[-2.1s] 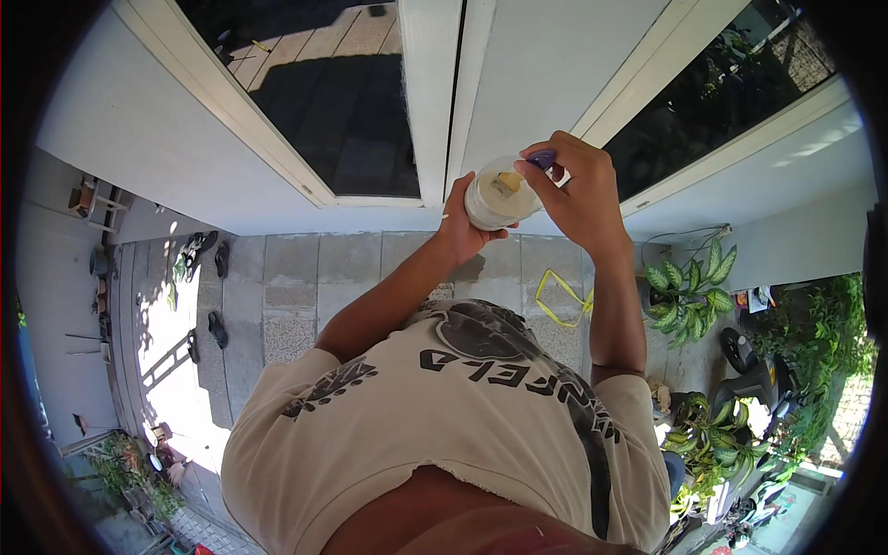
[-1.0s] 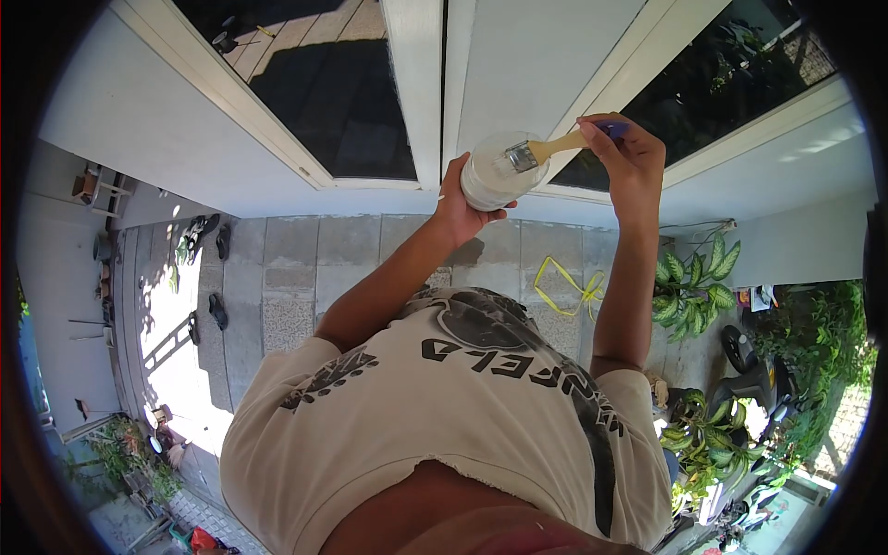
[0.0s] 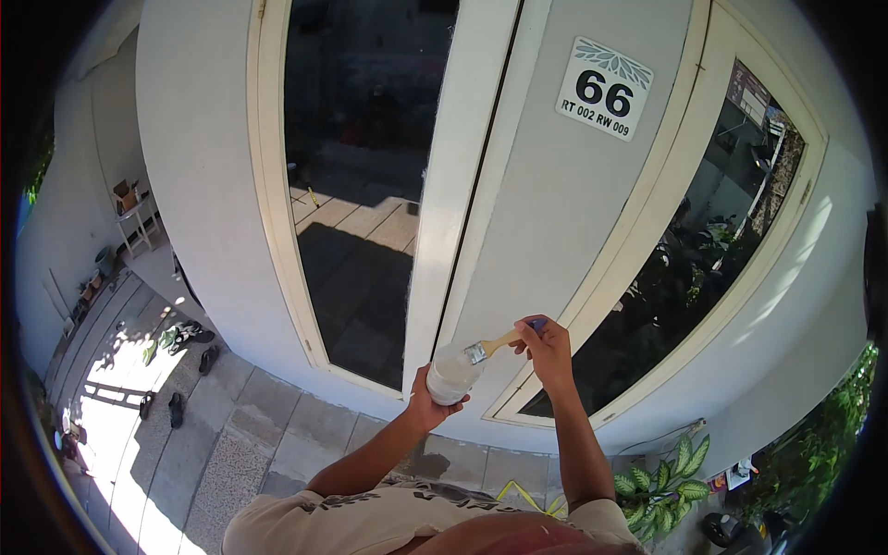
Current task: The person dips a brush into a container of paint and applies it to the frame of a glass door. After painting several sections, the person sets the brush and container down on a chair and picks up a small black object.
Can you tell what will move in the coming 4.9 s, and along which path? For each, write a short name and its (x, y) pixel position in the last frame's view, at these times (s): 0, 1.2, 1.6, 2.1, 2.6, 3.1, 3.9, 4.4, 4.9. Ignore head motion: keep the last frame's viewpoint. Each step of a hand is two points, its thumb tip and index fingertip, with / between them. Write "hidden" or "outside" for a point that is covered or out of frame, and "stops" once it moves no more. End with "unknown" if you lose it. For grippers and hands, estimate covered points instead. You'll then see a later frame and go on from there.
clear plastic container of white paint: (452, 375) (394, 348) (395, 349) (397, 347) (392, 348) (393, 351) (390, 351) (392, 347) (388, 340)
wooden paintbrush with purple handle tip: (499, 341) (462, 128) (485, 9) (444, 106) (422, 178) (437, 91) (442, 193) (457, 130) outside
left hand: (429, 366)/(461, 369) (371, 344)/(400, 344) (371, 345)/(403, 346) (372, 343)/(404, 345) (367, 345)/(399, 345) (369, 345)/(401, 346) (366, 346)/(396, 348) (368, 343)/(400, 344) (364, 337)/(395, 338)
right hand: (520, 324)/(517, 325) (465, 152)/(461, 144) outside (446, 103)/(450, 99) (424, 178)/(422, 170) (446, 109)/(440, 104) (443, 200)/(445, 190) (461, 153)/(461, 142) outside

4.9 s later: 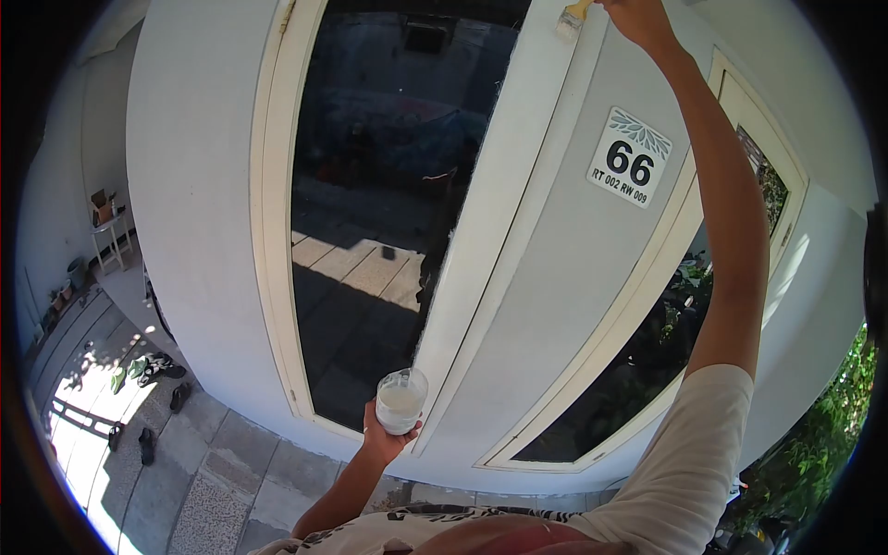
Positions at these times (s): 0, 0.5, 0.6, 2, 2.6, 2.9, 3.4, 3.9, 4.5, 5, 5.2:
clear plastic container of white paint: (401, 401) (397, 397) (399, 397) (412, 412) (426, 426) (425, 427) (424, 425) stops
wooden paintbrush with purple handle tip: (581, 8) (571, 48) (579, 21) (492, 311) (435, 408) (430, 413) (428, 412) (460, 387) (443, 403) (435, 406) (445, 404)
left hand: (376, 398)/(408, 398) (373, 395)/(405, 396) (374, 395)/(407, 395) (378, 402)/(414, 404) (394, 411)/(426, 413) (391, 412)/(423, 411) (392, 411)/(422, 410) (390, 409)/(420, 410) (397, 407)/(427, 407) stops
right hand: outside (574, 40)/(575, 30) (589, 7)/(589, 5) (516, 299)/(513, 285) (436, 407)/(442, 399) (432, 410)/(437, 405) (432, 409)/(436, 404) (479, 367)/(477, 364) (449, 400)/(450, 394) (439, 407)/(443, 401) (450, 402)/(453, 395)

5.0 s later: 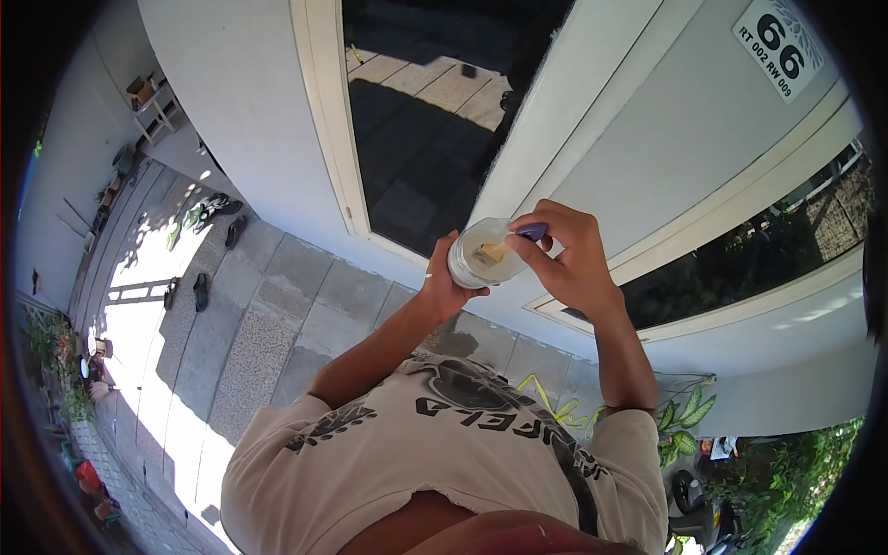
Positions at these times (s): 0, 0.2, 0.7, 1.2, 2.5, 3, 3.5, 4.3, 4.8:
clear plastic container of white paint: (486, 254) (487, 254) (491, 254) (492, 249) (486, 228) (482, 224) stops
wooden paintbrush with purple handle tip: (505, 244) (519, 244) (540, 239) (709, 60) hidden hidden hidden hidden hidden
left hand: (454, 233)/(489, 238) (455, 233)/(492, 239) (460, 235)/(497, 244) (462, 232)/(497, 241) (455, 216)/(491, 221) (451, 212)/(488, 217) stops
right hand: (510, 246)/(517, 239) (526, 242)/(531, 234) (555, 232)/(554, 227) (768, 84)/(750, 75) unknown

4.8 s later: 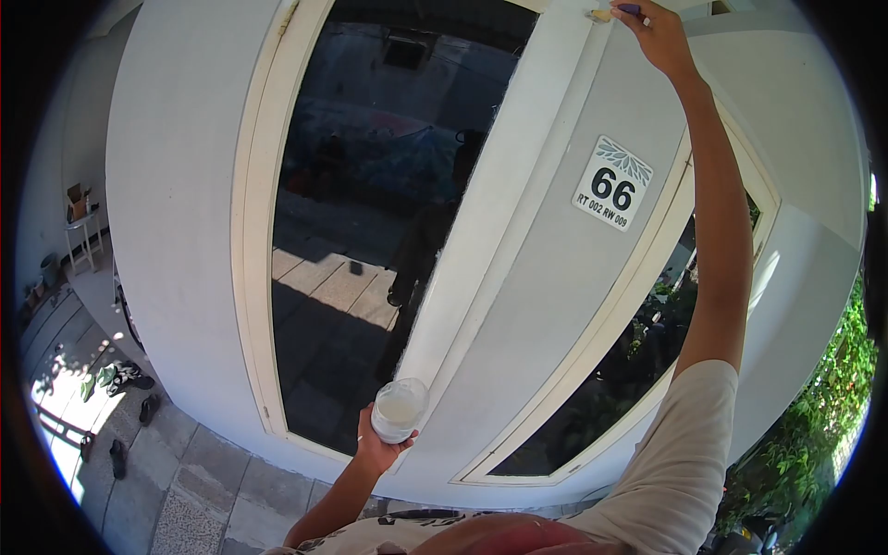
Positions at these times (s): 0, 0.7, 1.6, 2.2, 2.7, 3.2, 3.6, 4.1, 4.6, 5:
clear plastic container of white paint: (398, 411) (396, 411) (398, 416) (393, 419) (394, 423) (391, 429) stops
wooden paintbrush with purple handle tip: (612, 14) hidden hidden hidden (595, 19) (563, 137) (556, 113) (548, 86) (554, 107) (582, 62)
left hand: (371, 405)/(401, 405) (368, 406)/(398, 404) (371, 411)/(400, 409) (366, 415)/(395, 413) (365, 419)/(394, 417) (364, 425)/(394, 424) (362, 426)/(392, 424) (360, 426)/(393, 425) (363, 427)/(394, 425) (368, 428)/(398, 426)
right hand: (621, 10)/(622, 8) outside outside outside (610, 7)/(612, 6) (570, 123)/(572, 118) outside (554, 69)/(554, 62) (554, 115)/(554, 103) (610, 30)/(610, 31)

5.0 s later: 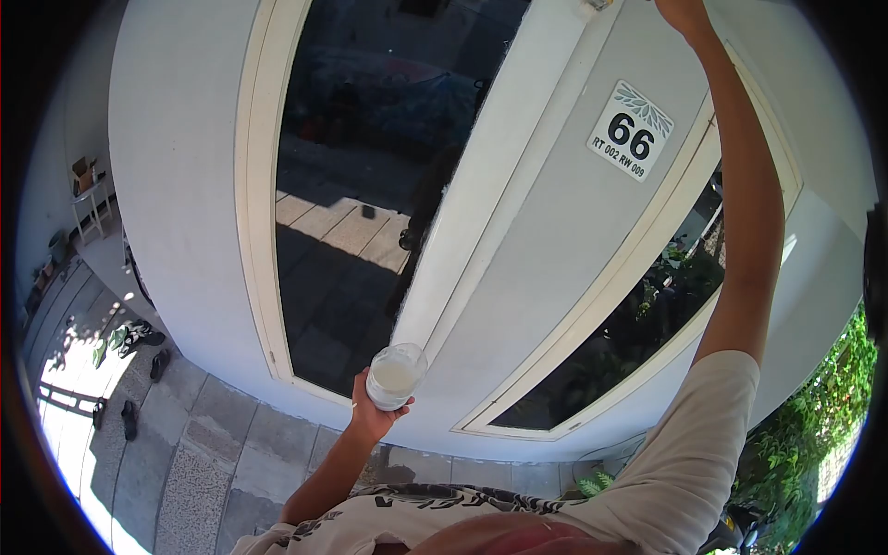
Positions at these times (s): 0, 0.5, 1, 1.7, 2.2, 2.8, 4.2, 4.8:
clear plastic container of white paint: (395, 376) (397, 378) (396, 390) (449, 422) (554, 494) outside outside outside
wooden paintbrush with purple handle tip: (601, 3) (559, 83) (554, 94) (559, 366) (624, 500) outside hidden outside
left hand: (367, 370)/(398, 370) (369, 372)/(400, 373) (368, 381)/(398, 382) (424, 410)/(455, 412) (538, 476)/(560, 486) (584, 537)/outside outside outside
right hand: outside (558, 101)/(559, 88) (581, 80)/(585, 70) (575, 374)/(576, 367) (628, 521)/(625, 517) outside unknown

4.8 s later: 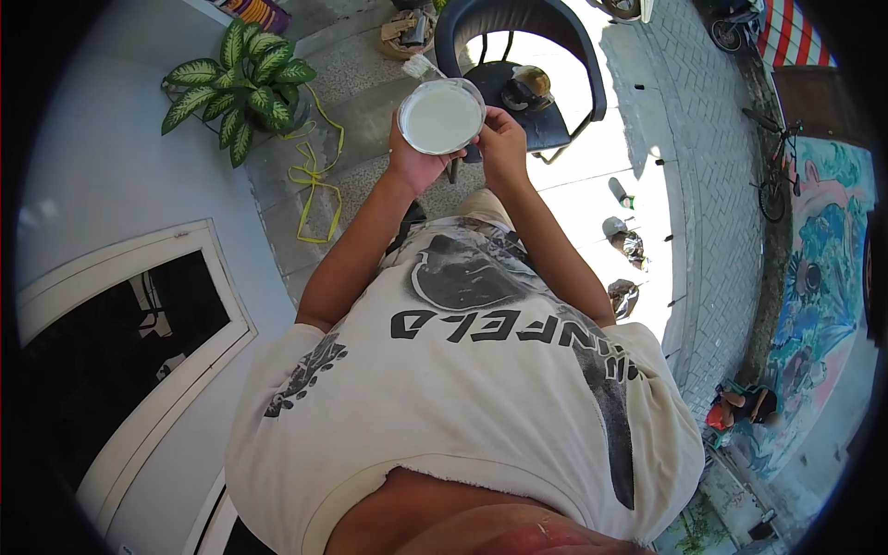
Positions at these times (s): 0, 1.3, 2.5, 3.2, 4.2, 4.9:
clear plastic container of white paint: (441, 118) (473, 70) (496, 70) (495, 66) (495, 53) (490, 21)
wooden paintbrush with purple handle tip: (436, 78) (469, 39) (492, 43) (488, 38) (466, 30) (447, 17)
small black sheet like sandpaper: (515, 96) (529, 94) (533, 86) (532, 88) (535, 86) (554, 45)
left hand: (415, 104)/(455, 97) (458, 51)/(479, 45) (485, 51)/(500, 48) (487, 47)/(497, 44) (468, 45)/(480, 36) (445, 27)/(472, 14)
right hand: (471, 116)/(472, 110) (544, 86)/(538, 90) (527, 70)/(527, 70) (527, 72)/(526, 77) (529, 71)/(531, 75) (580, 58)/(551, 31)

